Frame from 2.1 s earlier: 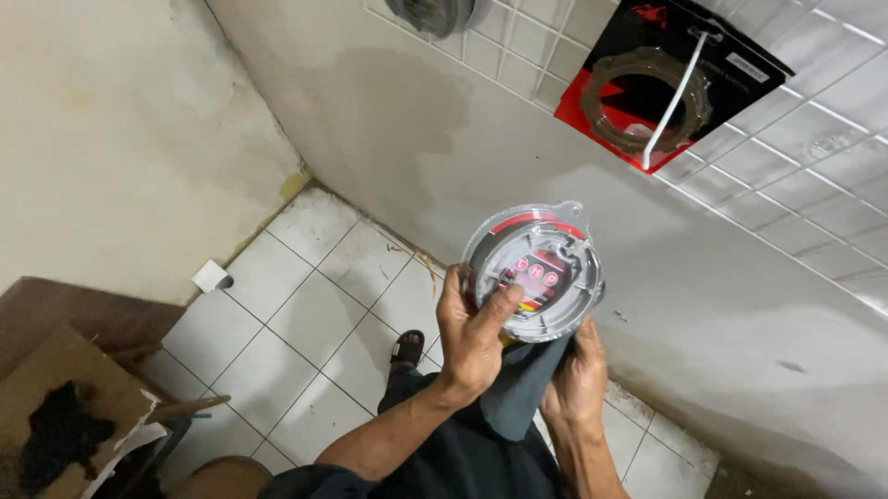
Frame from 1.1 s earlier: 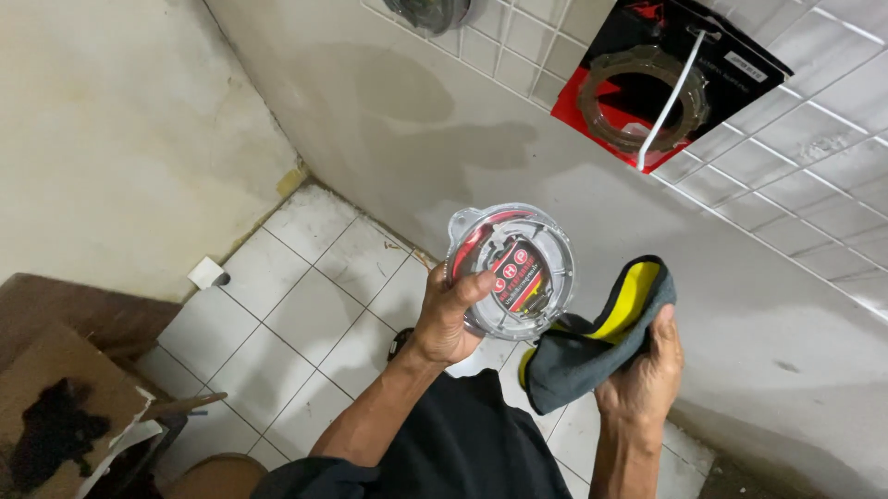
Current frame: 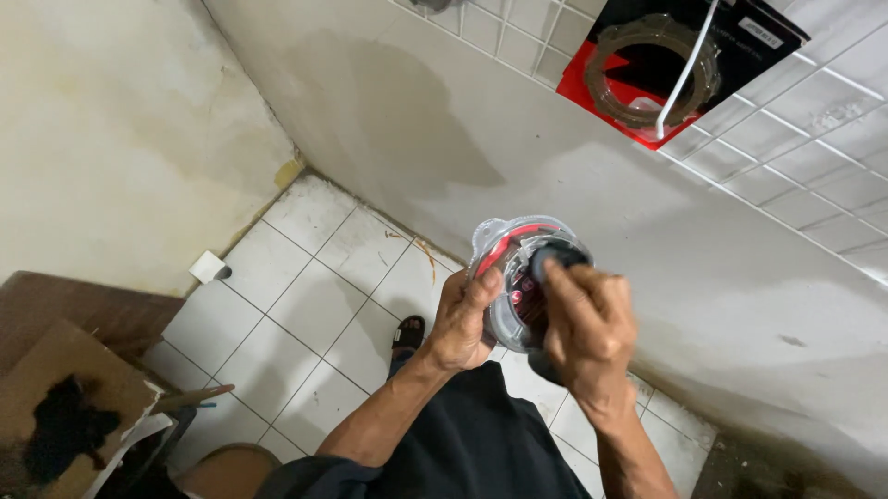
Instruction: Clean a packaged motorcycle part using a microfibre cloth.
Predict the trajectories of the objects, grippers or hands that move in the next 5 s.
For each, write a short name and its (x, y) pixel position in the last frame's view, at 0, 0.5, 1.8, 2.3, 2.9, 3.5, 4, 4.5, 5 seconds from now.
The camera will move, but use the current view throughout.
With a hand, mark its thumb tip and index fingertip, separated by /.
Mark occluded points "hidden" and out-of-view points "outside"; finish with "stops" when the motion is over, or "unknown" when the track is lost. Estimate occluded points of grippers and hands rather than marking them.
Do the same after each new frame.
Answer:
round clear brake shoe package with red label: (529, 283) (538, 288) (538, 273) (544, 300) (536, 213) (557, 242) (577, 251) (533, 275) (517, 253)
grey and yellow microfibre cloth: (558, 266) (555, 261) (557, 289) (671, 278) (531, 346) (594, 261) (544, 279) (573, 305) (515, 321)
left hand: (493, 277)/(517, 271) (501, 279)/(525, 266) (497, 266)/(527, 247) (547, 344)/(557, 295) (518, 246)/(523, 191) (531, 259)/(553, 228) (521, 226)/(564, 233) (526, 302)/(547, 276) (499, 265)/(527, 242)
right hand: (542, 294)/(532, 273) (542, 289)/(534, 271) (551, 311)/(541, 289) (586, 272)/(553, 270) (567, 293)/(579, 261) (621, 260)/(647, 248) (542, 315)/(536, 277) (537, 283)/(528, 247) (561, 298)/(580, 282)

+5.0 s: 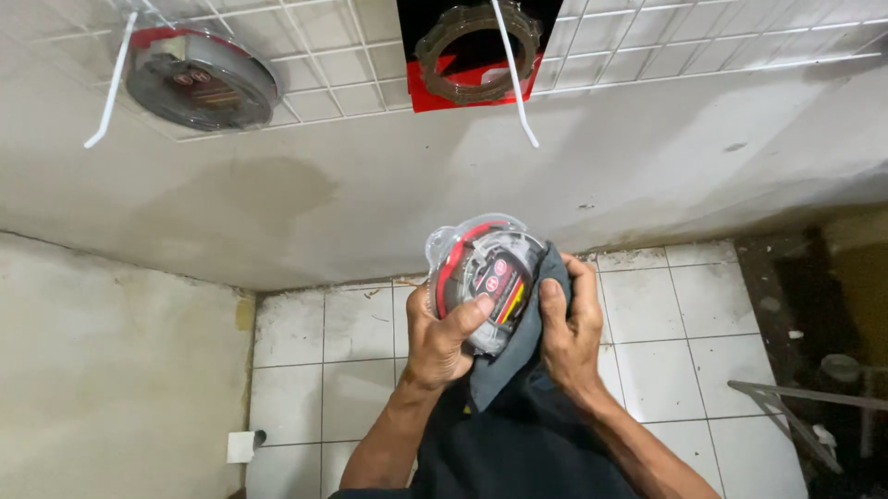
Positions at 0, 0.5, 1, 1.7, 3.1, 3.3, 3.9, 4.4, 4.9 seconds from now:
round clear brake shoe package with red label: (488, 286) (523, 281) (528, 246) (547, 239) (549, 240) (562, 226) (565, 231) (582, 202) (584, 217)
grey and yellow microfibre cloth: (527, 330) (552, 336) (588, 260) (645, 234) (610, 257) (600, 291) (603, 272) (605, 263) (632, 236)
left hand: (483, 308)/(489, 269) (498, 403)/(485, 280) (525, 279)/(516, 233) (525, 273)/(523, 232) (519, 266)/(532, 230) (534, 256)/(546, 216) (561, 257)/(563, 217) (578, 234)/(572, 193) (562, 217)/(580, 172)
right hand: (547, 286)/(549, 257) (558, 276)/(557, 250) (607, 239)/(587, 211) (568, 263)/(573, 241) (599, 247)/(583, 234) (596, 289)/(574, 266) (623, 214)/(608, 190) (620, 220)/(621, 184) (630, 216)/(626, 181)

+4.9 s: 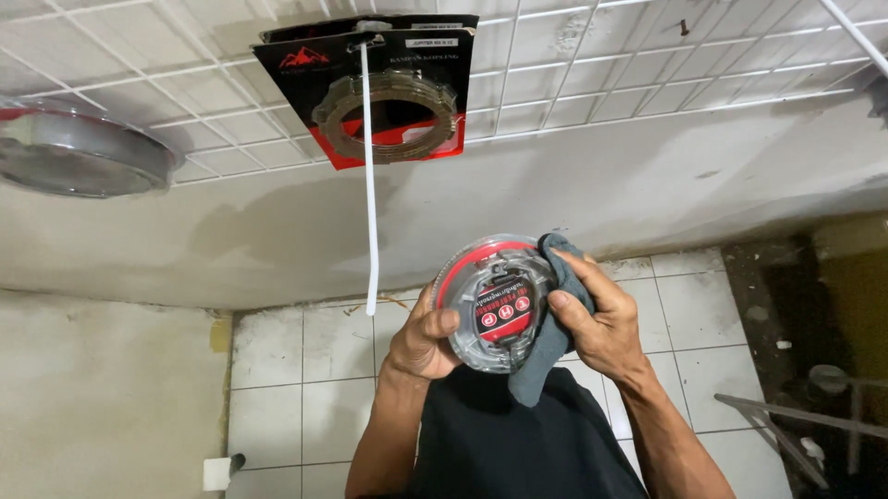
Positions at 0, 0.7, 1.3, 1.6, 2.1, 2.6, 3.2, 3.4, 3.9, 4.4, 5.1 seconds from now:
round clear brake shoe package with red label: (497, 302) (525, 278) (519, 285) (523, 291) (517, 312) (504, 315) (484, 306) (496, 311) (500, 329) (504, 329) (512, 350)
grey and yellow microfibre cloth: (552, 319) (572, 327) (578, 311) (531, 317) (526, 328) (535, 346) (701, 354) (656, 359) (541, 315) (544, 320) (534, 307)
left hand: (461, 315)/(491, 254) (502, 306)/(503, 254) (515, 306)/(496, 262) (508, 314)/(503, 276) (496, 336)/(497, 306) (477, 339)/(485, 295) (458, 324)/(467, 294) (470, 325)/(484, 294) (475, 336)/(487, 319) (485, 343)/(502, 335) (513, 364)/(513, 330)
right hand: (550, 297)/(548, 257) (593, 303)/(584, 265) (574, 299)/(593, 271) (527, 323)/(525, 302) (521, 334)/(516, 319) (539, 359)/(523, 337) (728, 411)/(814, 377) (714, 424)/(752, 375) (530, 358)/(519, 322) (521, 378)/(513, 343) (542, 334)/(530, 300)

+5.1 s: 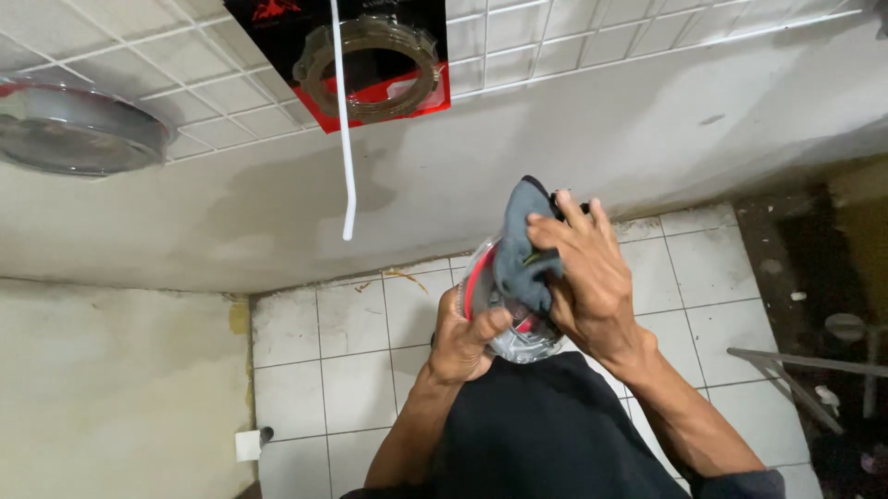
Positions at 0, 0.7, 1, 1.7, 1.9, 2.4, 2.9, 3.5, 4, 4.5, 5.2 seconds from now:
round clear brake shoe package with red label: (511, 298) (502, 270) (522, 274) (510, 291) (494, 270) (515, 275) (509, 259) (515, 252) (520, 242) (528, 256) (488, 275)
grey and yellow microfibre cloth: (529, 249) (564, 276) (572, 258) (566, 254) (592, 258) (585, 296) (579, 292) (573, 309) (579, 300) (583, 309) (588, 318)
left hand: (511, 310)/(511, 279) (501, 308)/(487, 266) (533, 312)/(521, 277) (508, 321)/(509, 296) (479, 296)/(469, 264) (477, 309)/(487, 258) (474, 260)/(462, 233) (480, 263)/(460, 241) (481, 260)/(468, 227) (502, 281)/(462, 211) (419, 269)/(462, 235)
right hand: (538, 276)/(525, 244) (556, 287)/(559, 256) (569, 254)/(563, 241) (572, 247)/(549, 245) (623, 244)/(606, 236) (588, 244)/(583, 266) (596, 241)/(583, 272) (607, 255)/(575, 262) (609, 271)/(591, 283) (566, 301)/(566, 302) (601, 298)/(638, 264)

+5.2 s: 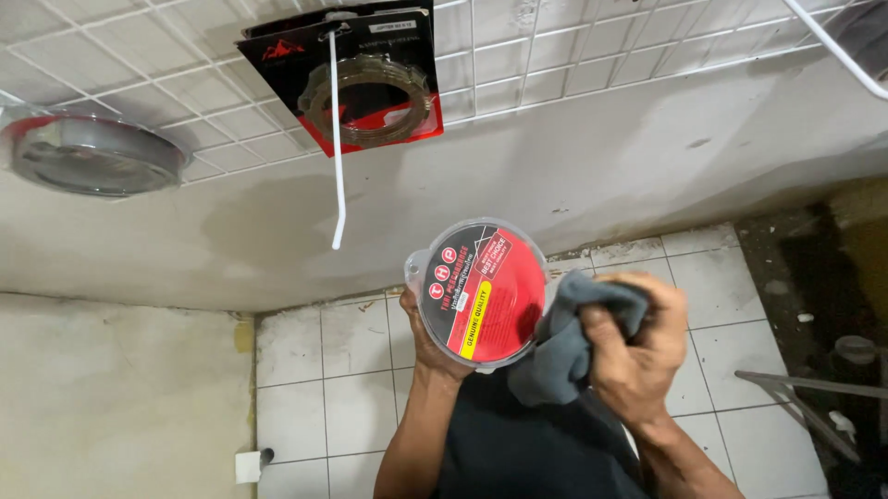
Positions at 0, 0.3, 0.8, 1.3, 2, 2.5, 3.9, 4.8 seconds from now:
round clear brake shoe package with red label: (481, 294) (502, 305) (511, 297) (515, 316) (494, 310) (493, 313) (504, 324) (475, 310)
grey and yellow microfibre cloth: (572, 335) (544, 274) (506, 321) (508, 299) (512, 287) (504, 268) (493, 277) (526, 282)
left hand: (414, 288)/(457, 255) (435, 286)/(468, 272) (442, 283)/(501, 264) (452, 288)/(506, 270) (444, 286)/(468, 286) (427, 291)/(484, 274) (446, 303)/(496, 280) (436, 297)/(486, 278)
right hand: (584, 317)/(617, 284) (550, 296)/(541, 268) (468, 358)/(469, 318) (485, 354)/(467, 335) (503, 329)/(497, 321) (492, 309)/(490, 286) (487, 307)/(477, 288) (519, 309)/(506, 288)

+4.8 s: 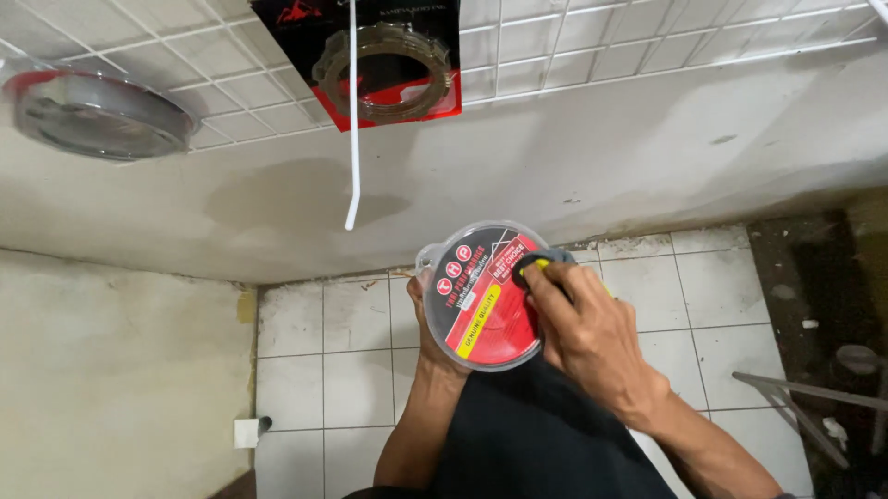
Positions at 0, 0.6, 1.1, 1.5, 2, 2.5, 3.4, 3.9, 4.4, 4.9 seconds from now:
round clear brake shoe package with red label: (486, 295) (512, 319) (505, 294) (493, 308) (497, 303) (504, 285) (508, 303) (514, 298) (511, 305) (503, 297)
grey and yellow microfibre cloth: (541, 268) (640, 280) (483, 309) (508, 269) (485, 286) (468, 313) (498, 305) (488, 302) (507, 296) (489, 319)
left hand: (446, 281)/(498, 263) (470, 286)/(519, 269) (455, 281)/(500, 265) (437, 275)/(492, 270) (435, 282)/(482, 281) (441, 277)/(482, 277) (457, 280)/(502, 272) (458, 281)/(499, 278) (455, 285)/(498, 272) (449, 273)/(489, 274)
right hand: (532, 295)/(520, 273) (701, 288)/(766, 253) (494, 339)/(486, 314) (503, 310)/(495, 288) (494, 321)/(488, 304) (486, 345)/(473, 326) (511, 355)/(498, 332) (501, 355)/(489, 329) (510, 357)/(503, 330) (509, 364)/(491, 329)

